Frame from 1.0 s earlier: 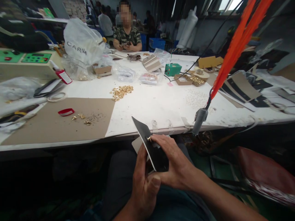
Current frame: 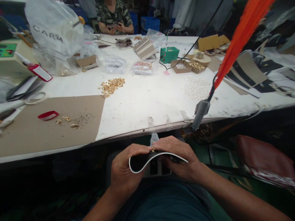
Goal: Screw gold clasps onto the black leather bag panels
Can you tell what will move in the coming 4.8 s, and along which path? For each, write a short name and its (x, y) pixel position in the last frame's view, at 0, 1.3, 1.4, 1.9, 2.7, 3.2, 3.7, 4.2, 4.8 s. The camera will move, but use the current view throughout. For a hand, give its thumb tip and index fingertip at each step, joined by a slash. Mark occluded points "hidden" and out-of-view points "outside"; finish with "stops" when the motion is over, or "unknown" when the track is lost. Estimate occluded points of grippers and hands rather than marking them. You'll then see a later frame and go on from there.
black leather bag panel with striped beige back: (154, 161) (149, 142) (150, 139) (152, 132) (150, 134) (148, 143) stops
left hand: (150, 157)/(150, 154) (144, 122)/(144, 117) (144, 121)/(143, 117) (146, 122)/(143, 116) (145, 121)/(143, 116) (145, 123)/(144, 118) (146, 125)/(144, 119) (145, 125)/(144, 119) (145, 123)/(145, 118)
right hand: (161, 157)/(153, 151) (148, 121)/(150, 120) (159, 124)/(161, 125) (213, 103)/(212, 101) (208, 102)/(211, 103) (222, 104)/(221, 107) (148, 120)/(149, 123) (145, 121)/(145, 122) (169, 120)/(171, 122)

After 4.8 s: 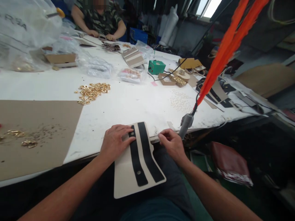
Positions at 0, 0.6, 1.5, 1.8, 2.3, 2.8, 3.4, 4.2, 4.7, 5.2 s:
black leather bag panel with striped beige back: (137, 161) (139, 159) (140, 165) (140, 164) (140, 165) (140, 163) (140, 156) (145, 131) (136, 137) (140, 139)
gold clasp: hidden hidden hidden hidden hidden hidden hidden (145, 127) (139, 123) (143, 127)
grey electric screwdriver: (186, 125) (185, 119) (149, 110) (147, 111) (144, 110) (148, 114) (171, 125) (184, 126) stops
left hand: (134, 137)/(134, 131) (135, 138)/(135, 132) (136, 139)/(135, 133) (135, 138)/(135, 132) (135, 138)/(134, 132) (135, 138)/(134, 132) (135, 138)/(135, 132) (114, 133)/(131, 130) (131, 131)/(135, 124) (137, 137)/(139, 126)
right hand: (160, 134)/(161, 136) (174, 122)/(174, 121) (127, 118)/(134, 122) (125, 121)/(132, 124) (121, 122)/(130, 123) (130, 124)/(134, 124) (166, 131)/(167, 128) (157, 135)/(155, 140) (156, 123)/(162, 114) (145, 131)/(145, 131)

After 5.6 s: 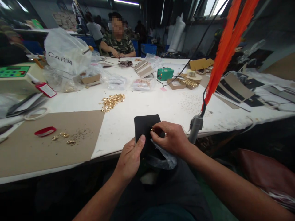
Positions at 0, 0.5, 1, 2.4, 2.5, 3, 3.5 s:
black leather bag panel with striped beige back: (149, 140) (147, 142) (148, 152) (146, 122) (146, 122) (146, 124) (142, 125)
gold clasp: (153, 130) (152, 129) hidden (150, 131) (150, 130) (149, 132) (146, 133)
left hand: (146, 135)/(149, 128) (143, 135)/(146, 128) (144, 134)/(150, 134) (145, 128)/(142, 126) (146, 128)/(143, 126) (146, 128)/(146, 131) (143, 130)/(144, 132)
right hand: (154, 132)/(153, 131) (152, 130)/(153, 131) (155, 138)/(150, 139) (156, 112)/(155, 115) (157, 112)/(156, 112) (148, 138)/(150, 135) (147, 135)/(147, 133)

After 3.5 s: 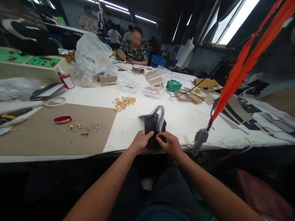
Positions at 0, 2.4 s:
left hand: (155, 132)/(154, 135) (149, 142)/(149, 146)
right hand: (158, 137)/(157, 136) (203, 141)/(208, 150)

